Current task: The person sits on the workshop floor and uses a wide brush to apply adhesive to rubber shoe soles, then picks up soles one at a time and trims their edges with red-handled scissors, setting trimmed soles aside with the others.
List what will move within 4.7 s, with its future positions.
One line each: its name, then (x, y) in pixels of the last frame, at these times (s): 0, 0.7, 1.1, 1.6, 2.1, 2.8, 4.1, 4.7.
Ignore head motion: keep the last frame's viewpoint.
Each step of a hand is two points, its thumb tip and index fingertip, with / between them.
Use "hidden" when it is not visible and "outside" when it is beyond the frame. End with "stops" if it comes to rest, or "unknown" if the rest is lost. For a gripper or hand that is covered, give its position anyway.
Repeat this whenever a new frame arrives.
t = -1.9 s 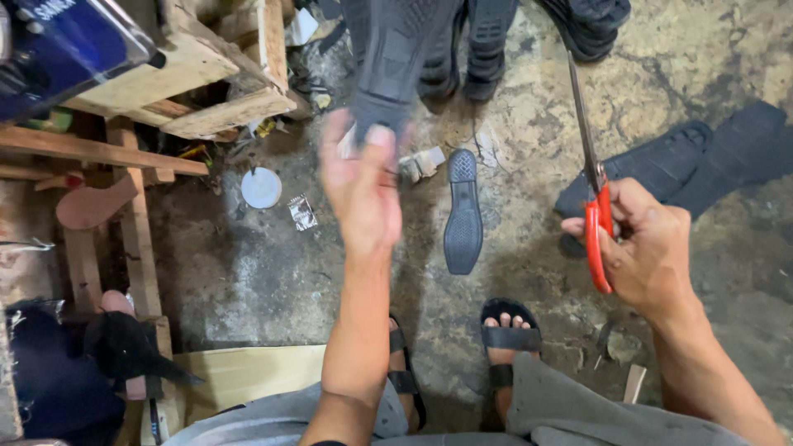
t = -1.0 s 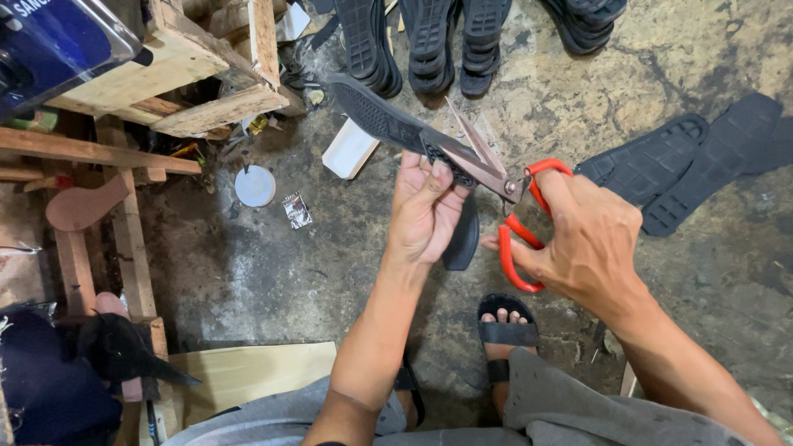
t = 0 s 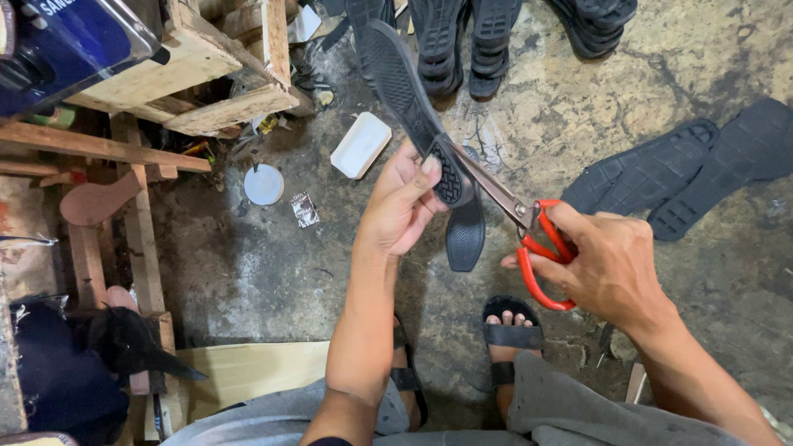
red-handled scissors: (522, 213) (563, 198) (563, 188) (538, 198) (551, 193) (657, 172) (589, 188) (541, 236)
black rubber shoe sole: (418, 114) (398, 128) (387, 187) (410, 213) (403, 198) (442, 179) (471, 245) (471, 245)
black rubber shoe sole: (650, 176) (650, 176) (650, 176) (650, 176) (650, 176) (650, 176) (531, 178) (428, 143)
left hand: (438, 165)/(444, 137) (446, 166)/(441, 145) (476, 179)/(427, 145) (492, 195)/(431, 167) (482, 193)/(429, 158) (452, 184)/(451, 175) (515, 198)/(526, 174) (445, 166)/(423, 122)
right hand: (514, 258)/(553, 229) (538, 238)/(563, 221) (536, 230)/(582, 204) (525, 241)/(566, 203) (536, 238)/(582, 213) (630, 189)/(638, 197) (551, 215)/(570, 205) (530, 268)/(554, 254)

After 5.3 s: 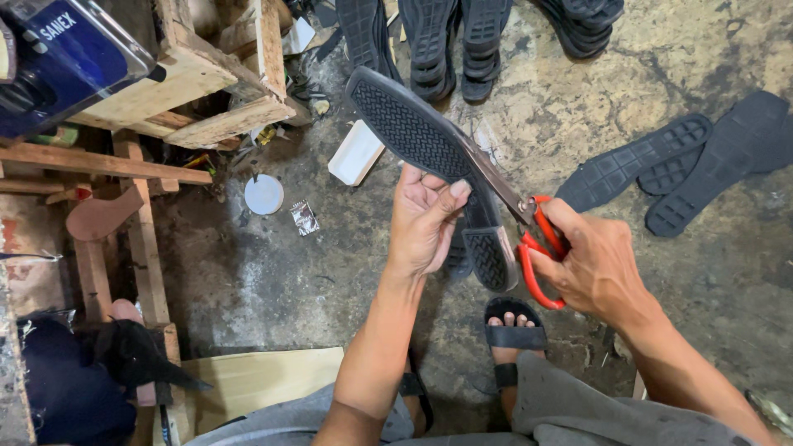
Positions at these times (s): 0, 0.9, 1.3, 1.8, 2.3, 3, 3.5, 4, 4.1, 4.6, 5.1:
red-handled scissors: (524, 208) (532, 221) (533, 228) (514, 210) (513, 212) (532, 205) (553, 208) (551, 215) (550, 215) (580, 181) (564, 206)
black rubber shoe sole: (440, 161) (468, 175) (424, 175) (451, 177) (445, 179) (455, 181) (454, 182) (449, 187) (446, 190) (401, 143) (457, 169)
left hand: (461, 187)/(444, 146) (458, 182)/(459, 150) (406, 164)/(402, 140) (439, 176)/(436, 149) (433, 172)/(427, 146) (441, 173)/(439, 153) (443, 185)/(441, 165) (436, 191)/(438, 175) (436, 190)/(438, 174) (382, 149)/(366, 142) (457, 184)/(454, 141)
right hand: (524, 248)/(542, 220) (521, 264)/(531, 245) (513, 262)/(539, 243) (490, 260)/(535, 209) (498, 257)/(539, 223) (515, 243)/(551, 225) (540, 258)/(586, 221) (542, 265)/(593, 231) (543, 264)/(592, 232) (564, 221)/(588, 212) (543, 245)/(560, 217)

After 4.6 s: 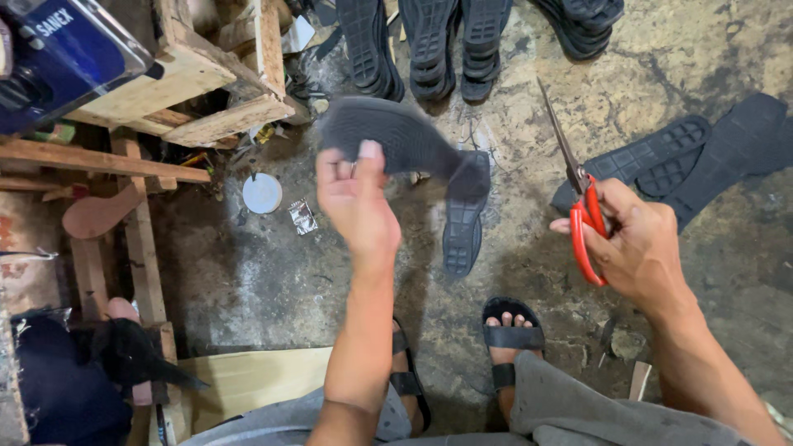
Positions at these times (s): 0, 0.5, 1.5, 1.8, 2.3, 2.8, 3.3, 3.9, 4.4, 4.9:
red-handled scissors: (579, 182) (563, 208) (526, 220) (526, 220) (541, 214) (536, 221) (545, 207) (543, 207) (532, 202) (534, 217)
black rubber shoe sole: (403, 142) (461, 168) (390, 138) (391, 132) (418, 138) (433, 171) (459, 163) (466, 188) (469, 188) (451, 184)
left hand: (382, 149)/(366, 141) (457, 184)/(453, 142) (439, 180)/(389, 133) (434, 180)/(395, 132) (433, 175)/(414, 132) (425, 170)/(422, 139) (448, 181)/(440, 146) (455, 182)/(459, 160) (458, 185)/(462, 161) (434, 180)/(447, 156)
right hand: (563, 222)/(587, 213) (541, 246)/(559, 219) (505, 271)/(550, 227) (517, 266)/(555, 243) (529, 247)/(561, 241) (529, 253)/(560, 246) (531, 240)/(560, 232) (525, 251)/(561, 208) (520, 247)/(560, 210) (537, 259)/(575, 230)

